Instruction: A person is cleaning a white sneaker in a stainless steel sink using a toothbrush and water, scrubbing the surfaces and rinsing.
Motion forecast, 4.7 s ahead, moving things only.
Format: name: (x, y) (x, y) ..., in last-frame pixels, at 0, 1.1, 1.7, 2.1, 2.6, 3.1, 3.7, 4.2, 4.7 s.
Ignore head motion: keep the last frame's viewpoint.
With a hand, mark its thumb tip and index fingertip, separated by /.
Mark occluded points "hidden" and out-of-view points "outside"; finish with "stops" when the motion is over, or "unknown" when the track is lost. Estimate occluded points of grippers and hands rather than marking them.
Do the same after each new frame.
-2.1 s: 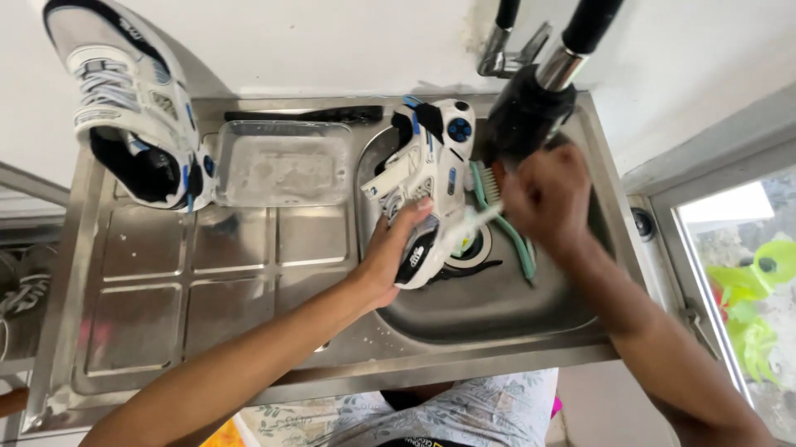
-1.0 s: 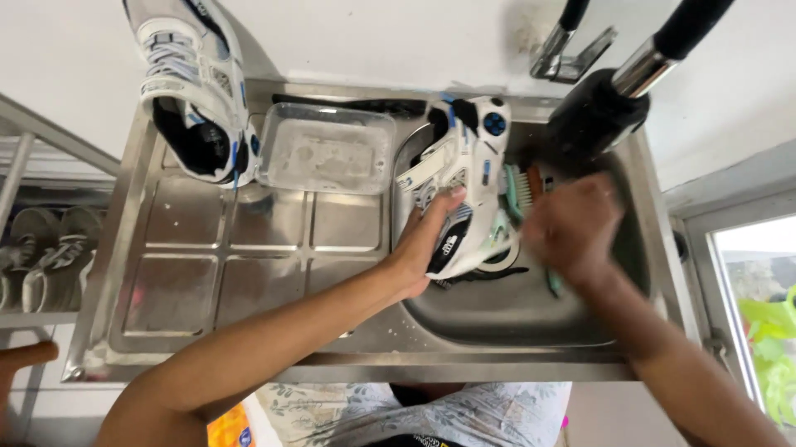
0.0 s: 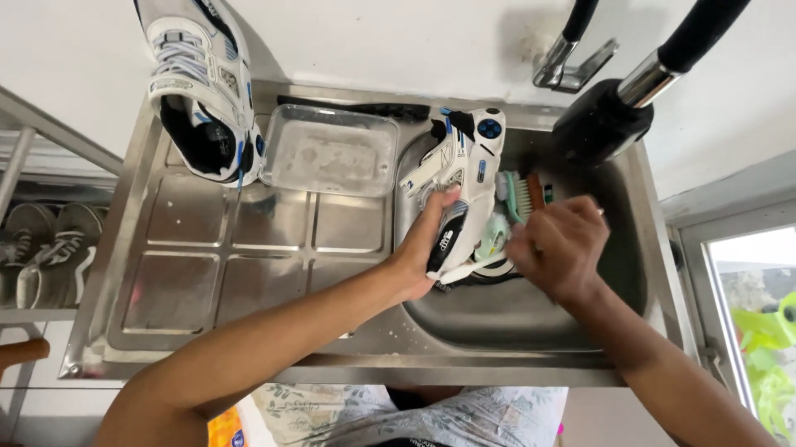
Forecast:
white sneaker with black and blue trim: (460, 189) (464, 196) (470, 198) (469, 196) (473, 184) (459, 189) (463, 202) (463, 224) (464, 221)
green and white toothbrush: (493, 260) (509, 227) (526, 208) (509, 250) (528, 226) (492, 307) stops
black toothbrush: hidden hidden hidden hidden hidden hidden (577, 257) (416, 130) (408, 142)
left hand: (464, 181)/(482, 206) (472, 190)/(480, 223) (481, 206)/(479, 230) (481, 207)/(458, 206) (492, 198)/(466, 181) (474, 192)/(476, 216) (466, 197)/(487, 230) (477, 212)/(484, 247) (479, 207)/(478, 237)
right hand: (545, 201)/(554, 226) (526, 199)/(542, 209) (548, 190)/(566, 213) (528, 214)/(542, 227) (541, 198)/(562, 208) (489, 295)/(497, 288) (587, 267)/(599, 271) (432, 137)/(435, 118) (424, 145)/(424, 121)

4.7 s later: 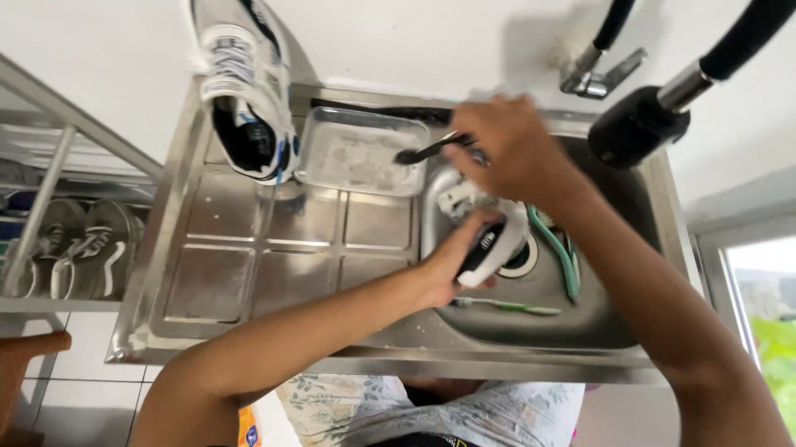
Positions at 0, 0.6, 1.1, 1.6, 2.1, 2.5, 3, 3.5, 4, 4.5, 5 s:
white sneaker with black and blue trim: (490, 223) (482, 201) (477, 201) (493, 205) (494, 208) (498, 208) (498, 207) (494, 207) (499, 205) (511, 205) (509, 201)
black toothbrush: (438, 147) (550, 229) (547, 240) (556, 244) (551, 250) (580, 211) (580, 216) (573, 224) (578, 212) (592, 207) (599, 207)
left hand: (506, 210)/(503, 239) (489, 205)/(501, 228) (486, 207)/(498, 221) (501, 213)/(499, 234) (502, 213)/(502, 235) (500, 214)/(509, 235) (503, 214)/(507, 237) (498, 213)/(508, 234) (517, 212)/(498, 225) (516, 230)/(501, 215) (518, 227)/(500, 194)
right hand: (454, 149)/(454, 127) (548, 199)/(568, 214) (546, 210)/(568, 222) (554, 217)/(577, 228) (546, 216)/(578, 230) (556, 210)/(592, 213) (552, 212)/(589, 221) (562, 213)/(578, 223) (556, 211)/(583, 217) (585, 196)/(594, 216) (585, 190)/(596, 213)

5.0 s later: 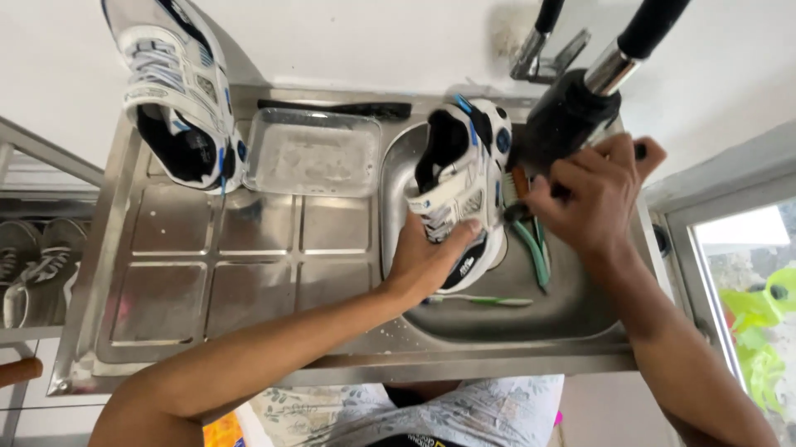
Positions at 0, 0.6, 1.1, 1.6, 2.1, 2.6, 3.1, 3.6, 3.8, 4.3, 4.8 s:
white sneaker with black and blue trim: (464, 191) (458, 193) (448, 185) (459, 192) (482, 201) (482, 208) (491, 215) (486, 213) (484, 213) (482, 212) (477, 206)
black toothbrush: (556, 191) (513, 248) (543, 230) (526, 235) (574, 190) (569, 202) (573, 195) (569, 192) (554, 216) (552, 209) (550, 207)
left hand: (473, 218)/(456, 184) (468, 212)/(433, 189) (457, 201)/(422, 185) (464, 208)/(441, 190) (482, 227)/(458, 203) (485, 231)/(476, 205) (495, 226)/(477, 207) (492, 225)/(487, 207) (490, 223)/(485, 209) (501, 221)/(471, 207) (491, 212)/(466, 208)
right hand: (542, 175)/(554, 198) (518, 206)/(536, 221) (537, 209)/(550, 221) (495, 225)/(523, 187) (568, 175)/(581, 201) (569, 176)/(581, 200) (569, 184)/(580, 201) (560, 179)/(573, 201) (542, 190)/(559, 207) (543, 187)/(561, 206) (538, 181)/(555, 207)

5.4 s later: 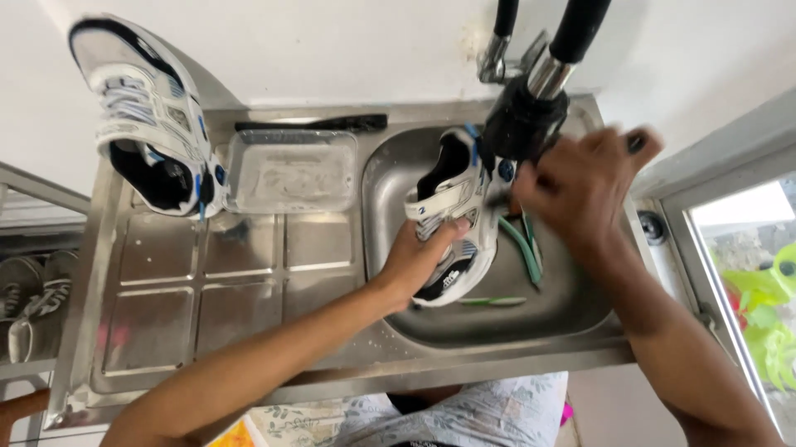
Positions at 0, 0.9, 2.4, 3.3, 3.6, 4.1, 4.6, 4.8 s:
white sneaker with black and blue trim: (458, 214) (460, 226) (445, 254) stops
black toothbrush: (542, 183) (525, 227) (502, 162) (484, 228) (489, 214) (487, 202) (481, 219) (486, 210)
left hand: (463, 227)/(462, 211) (481, 231)/(455, 207) (462, 217)/(437, 233) (444, 202)/(437, 238) (447, 203)/(438, 241) (456, 200)/(423, 236) (454, 202)/(439, 240) (453, 203)/(436, 242)
right hand: (533, 173)/(545, 195) (523, 193)/(534, 201) (511, 168)/(507, 190) (484, 218)/(506, 232) (493, 207)/(502, 212) (497, 176)/(516, 197) (490, 186)/(516, 210) (485, 183)/(511, 205)

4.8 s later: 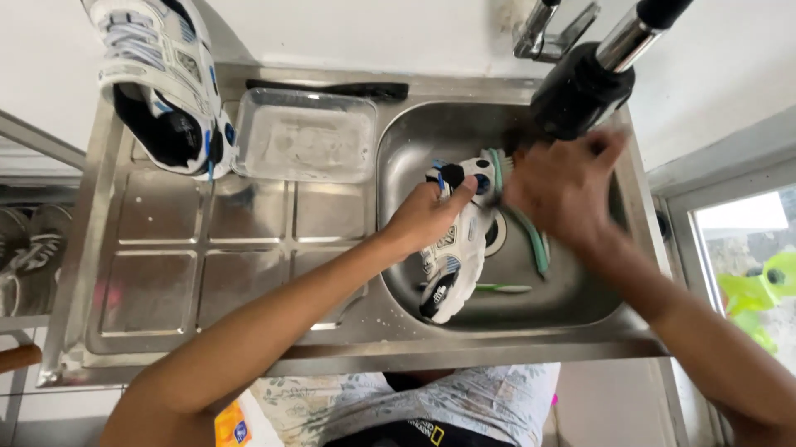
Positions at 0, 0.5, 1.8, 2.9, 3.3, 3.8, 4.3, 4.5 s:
black toothbrush: (507, 194) (501, 217) (493, 243) (501, 219) (494, 237) (498, 210) (505, 220) (495, 236)
left hand: (473, 184)/(451, 223) (478, 186)/(450, 227) (471, 187)/(462, 207) (471, 184)/(465, 208) (481, 176)/(471, 200) (482, 174)/(475, 200) stops
right hand: (509, 166)/(534, 191) (513, 187)/(533, 218) (497, 208)/(521, 236) (500, 195)/(525, 227) (505, 200)/(527, 234) (510, 183)/(530, 216) (512, 194)/(532, 225) (509, 198)/(529, 229)

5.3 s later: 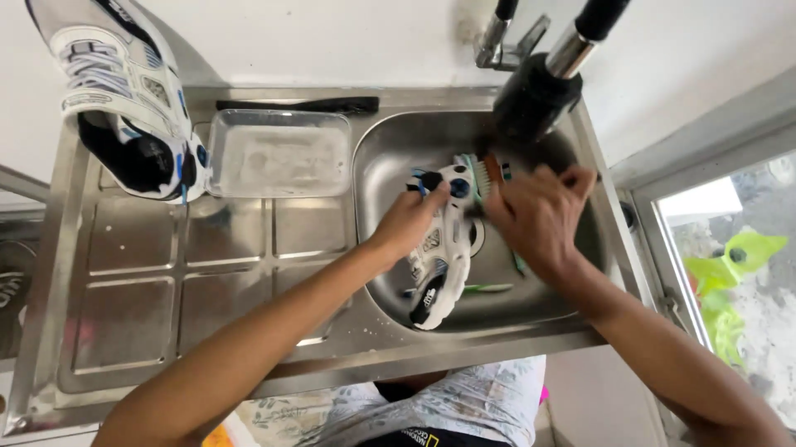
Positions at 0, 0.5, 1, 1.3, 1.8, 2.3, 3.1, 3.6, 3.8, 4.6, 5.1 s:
white sneaker with black and blue trim: (443, 243) (439, 244) (435, 246) (439, 250) (442, 250) (440, 247) (438, 244) (426, 206) (426, 206) (451, 221) (437, 199)
black toothbrush: (483, 210) (467, 250) (516, 181) (511, 184) (500, 224) (517, 200) (516, 193) (499, 228) (472, 272) (491, 286) (491, 286)
left hand: (445, 191)/(443, 219) (440, 188)/(443, 218) (435, 185)/(441, 221) (439, 189)/(444, 224) (439, 190)/(442, 228) (438, 190)/(439, 232) (437, 189)/(441, 231) (419, 175)/(409, 218) (421, 171)/(412, 213) (452, 202)/(424, 233) (420, 173)/(412, 211)
right hand: (490, 191)/(509, 219) (480, 209)/(500, 235) (472, 168)/(490, 207) (473, 181)/(482, 197) (479, 195)/(489, 224) (476, 192)/(495, 217) (473, 198)/(498, 221) (507, 219)/(515, 240) (478, 269)/(483, 268) (553, 61)/(545, 66) (458, 181)/(450, 145)

